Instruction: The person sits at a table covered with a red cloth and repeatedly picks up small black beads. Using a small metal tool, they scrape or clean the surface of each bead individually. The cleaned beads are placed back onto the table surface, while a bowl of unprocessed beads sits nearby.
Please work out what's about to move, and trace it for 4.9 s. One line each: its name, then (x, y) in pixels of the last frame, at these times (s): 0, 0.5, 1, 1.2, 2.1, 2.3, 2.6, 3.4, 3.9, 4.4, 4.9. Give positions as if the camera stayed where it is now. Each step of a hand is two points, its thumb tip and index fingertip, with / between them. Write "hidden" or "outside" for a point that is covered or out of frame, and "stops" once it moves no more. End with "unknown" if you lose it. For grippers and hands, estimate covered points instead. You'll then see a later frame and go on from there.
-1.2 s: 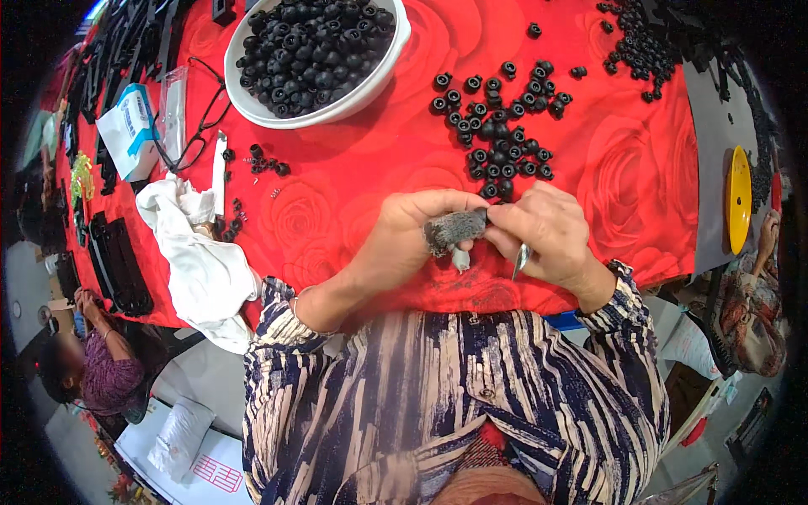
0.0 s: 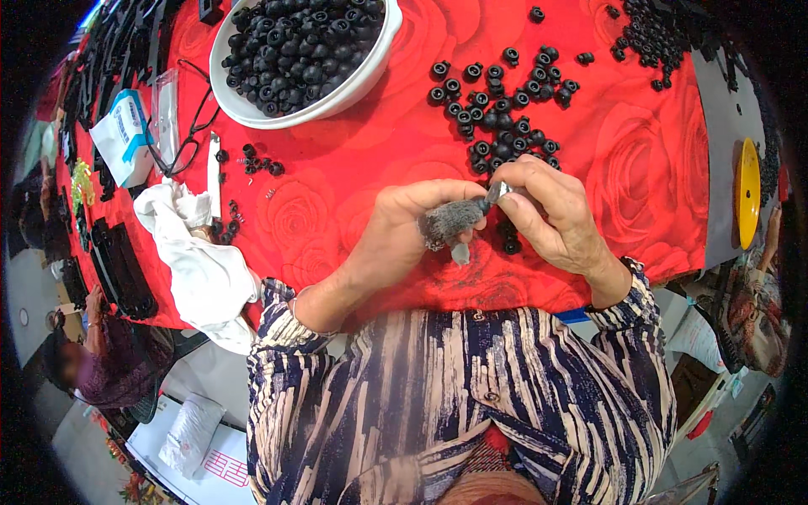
small metal scraping tool: (497, 192) (499, 196) (493, 230) (520, 198) (531, 230) (534, 228) (543, 200) (532, 186) (521, 241) (527, 244) (531, 264)
black plastic bead: (485, 205) (486, 210) (469, 180) (481, 195) (422, 166) hidden hidden hidden hidden hidden hidden
black plastic bead: (508, 230) (508, 230) (508, 230) (508, 230) (508, 230) (508, 230) (508, 230) (501, 219) (490, 260) (496, 228) (497, 224)
left hand: (467, 213)/(486, 195) (466, 216)/(486, 203) (453, 193)/(474, 175) (460, 206)/(481, 189) (416, 183)/(415, 150) (289, 106)/(264, 71) (382, 146)/(386, 122) (479, 223)/(499, 206) (479, 249)/(483, 255) (478, 225)/(493, 231) (476, 216)/(501, 222)
right hand: (507, 199)/(502, 185) (504, 208)/(501, 191) (497, 235)/(493, 220) (507, 217)/(503, 187) (500, 215)/(516, 207) (505, 203)/(520, 196) (517, 182)/(533, 174) (511, 177)/(520, 164) (499, 265)/(479, 238) (495, 241)/(496, 211) (497, 241)/(499, 209)

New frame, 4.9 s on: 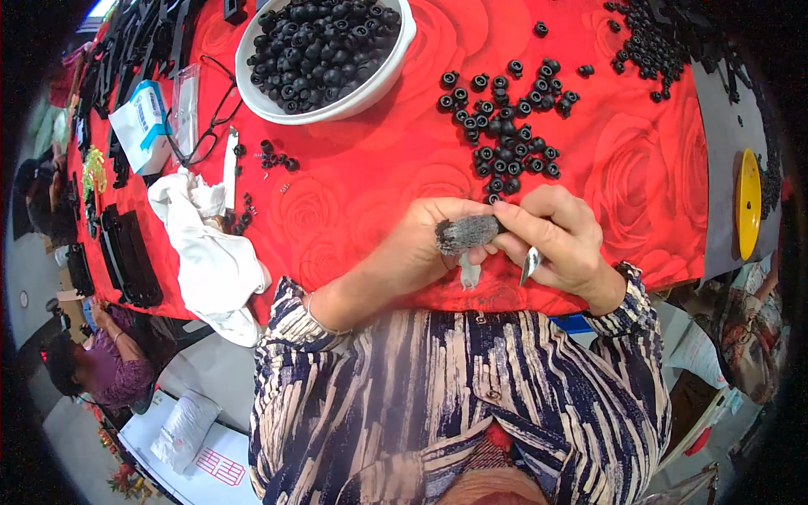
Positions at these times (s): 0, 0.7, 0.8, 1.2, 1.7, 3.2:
small metal scraping tool: (530, 263) (526, 200) (518, 194) (504, 199) (502, 201) (501, 193)
black plastic bead: (499, 225) (485, 209) (488, 210) (489, 212) (489, 213) (489, 204)
left hand: (480, 217)/(503, 224) (475, 216)/(493, 206) (476, 217)/(493, 207) (473, 225)/(492, 208) (473, 223)/(492, 209) (469, 216)/(490, 198)
right hand: (499, 241)/(501, 209) (516, 219)/(511, 191) (517, 210)/(510, 186) (510, 210)/(504, 193) (508, 214)/(504, 195) (506, 206)/(504, 188)

